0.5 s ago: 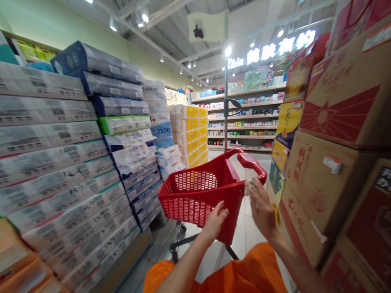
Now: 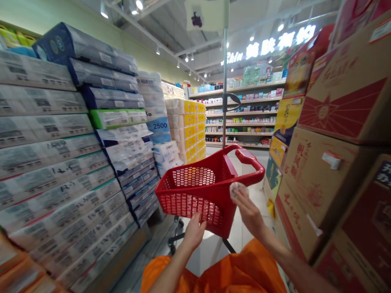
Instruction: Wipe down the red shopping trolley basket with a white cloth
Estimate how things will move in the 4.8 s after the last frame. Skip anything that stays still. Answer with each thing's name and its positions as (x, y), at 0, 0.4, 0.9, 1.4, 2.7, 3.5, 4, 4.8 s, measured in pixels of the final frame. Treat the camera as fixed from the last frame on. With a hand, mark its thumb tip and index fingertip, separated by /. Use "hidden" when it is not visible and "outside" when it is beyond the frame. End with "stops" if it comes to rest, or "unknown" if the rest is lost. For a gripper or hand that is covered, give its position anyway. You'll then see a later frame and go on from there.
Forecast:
white cloth: (237, 190) (225, 203) (197, 198) (161, 192) (189, 199) (209, 209) (221, 192) (231, 196)
left hand: (204, 221)/(202, 212) (199, 224)/(199, 212) (177, 225)/(177, 212) (155, 229)/(155, 217) (181, 218)/(184, 217) (193, 220)/(194, 212) (204, 216)/(204, 205) (212, 212)/(213, 201)
right hand: (240, 204)/(231, 197) (229, 213)/(218, 207) (197, 213)/(188, 209) (162, 209)/(156, 205) (192, 206)/(183, 201) (209, 214)/(202, 210) (227, 203)/(218, 196) (239, 201)/(227, 194)

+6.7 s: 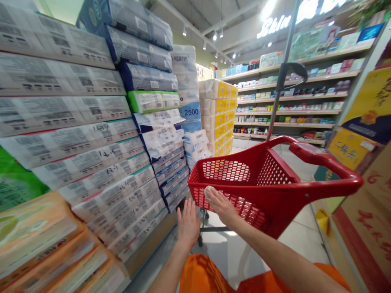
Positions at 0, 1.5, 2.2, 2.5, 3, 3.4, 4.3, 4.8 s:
red shopping trolley: (254, 187) (259, 191) (254, 190) (250, 187) (262, 195) (266, 195) (264, 196) (269, 198)
white cloth: (210, 193) (286, 222) (351, 168) (297, 180) (296, 186) (267, 192) (211, 200) (243, 204)
left hand: (194, 219)/(194, 202) (261, 222)/(259, 201) (254, 209)/(251, 189) (247, 205)/(242, 184) (246, 216)/(242, 193) (231, 222)/(227, 198) (207, 225)/(204, 203) (243, 207)/(238, 196)
right hand: (214, 207)/(206, 200) (295, 230)/(276, 218) (355, 193)/(333, 175) (320, 192)/(297, 179) (315, 196)/(294, 184) (283, 200)/(266, 189) (221, 212)/(207, 201) (247, 211)/(236, 195)

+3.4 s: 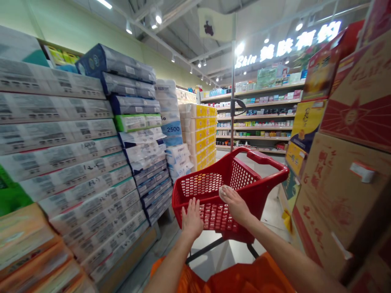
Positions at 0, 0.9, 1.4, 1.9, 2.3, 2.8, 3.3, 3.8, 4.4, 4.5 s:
red shopping trolley: (225, 195) (223, 195) (225, 197) (221, 199) (221, 197) (219, 197) (218, 198) (217, 198) stops
white cloth: (224, 192) (182, 203) (207, 204) (197, 208) (175, 208) (176, 208) (187, 207) (199, 203) (183, 209) (194, 208)
left hand: (197, 219)/(196, 200) (177, 224)/(177, 206) (206, 206)/(204, 198) (194, 207)/(196, 200) (170, 207)/(175, 200) (173, 207)/(178, 200) (179, 208)/(184, 200) (191, 208)/(197, 198) (184, 209)/(188, 201) (192, 208)/(195, 200)
right hand: (235, 197)/(224, 190) (190, 212)/(179, 204) (210, 209)/(202, 197) (218, 199)/(217, 196) (224, 195)/(221, 192) (223, 195)/(220, 191) (222, 197)/(218, 192) (222, 197)/(218, 192) (224, 200)/(221, 192) (224, 200)/(221, 192)

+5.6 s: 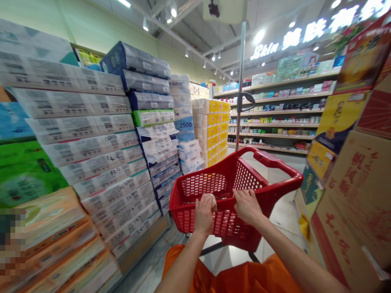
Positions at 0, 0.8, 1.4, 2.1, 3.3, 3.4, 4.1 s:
white cloth: (213, 203) (205, 202) (253, 188) (277, 167) (257, 185) (269, 179) (265, 180)
left hand: (205, 207)/(210, 197) (197, 219)/(199, 200) (200, 218)/(202, 201) (199, 220)/(202, 200) (203, 222)/(205, 201) stops
right hand: (238, 202)/(233, 190) (209, 206)/(206, 199) (268, 191)/(256, 184) (282, 175)/(271, 168) (271, 187)/(261, 180) (276, 184)/(268, 176) (273, 187)/(263, 179)

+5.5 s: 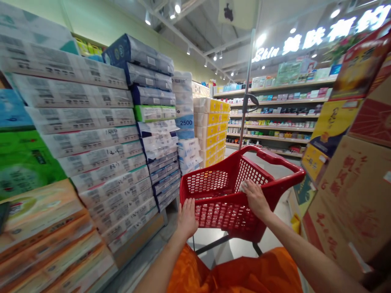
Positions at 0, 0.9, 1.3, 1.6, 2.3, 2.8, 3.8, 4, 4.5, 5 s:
red shopping trolley: (232, 195) (235, 187) (235, 185) (235, 184) (231, 184) (231, 184) (228, 187) (229, 190) stops
white cloth: (243, 186) (242, 202) (242, 207) (242, 206) (220, 202) (222, 203) (239, 206) (218, 207) (229, 209) (214, 219)
left hand: (196, 219)/(193, 199) (216, 226)/(215, 204) (211, 222)/(213, 202) (214, 225)/(217, 203) (212, 226)/(215, 203) (208, 223)/(211, 200) (208, 229)/(209, 205) (210, 236)/(212, 208) (216, 223)/(215, 208) (210, 236)/(216, 226)
right hand: (252, 192)/(242, 185) (245, 207)/(237, 201) (239, 213)/(234, 205) (243, 214)/(235, 205) (226, 212)/(219, 203) (229, 212)/(221, 203) (242, 218)/(233, 205) (229, 218)/(219, 208) (229, 209)/(229, 200) (221, 227)/(211, 217)

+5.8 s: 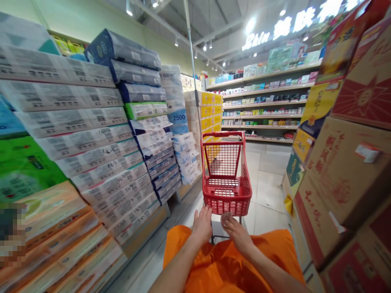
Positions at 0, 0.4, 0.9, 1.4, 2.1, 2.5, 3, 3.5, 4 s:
white cloth: (227, 218) (233, 217) (241, 207) (232, 200) (208, 209) (212, 194) (224, 193) (228, 194) (237, 191)
left hand: (207, 224)/(210, 207) (217, 223)/(222, 205) (217, 223)/(225, 206) (211, 223)/(218, 205) (197, 222)/(202, 203) (201, 212)/(206, 194) (209, 211)/(214, 194) (210, 212)/(214, 195) (212, 214)/(215, 195)
right hand: (228, 223)/(219, 218) (237, 222)/(226, 215) (249, 220)/(237, 211) (239, 215)/(228, 206) (210, 217)/(204, 212) (217, 207)/(208, 201) (234, 200)/(225, 191) (238, 201)/(227, 192) (242, 199)/(233, 190)

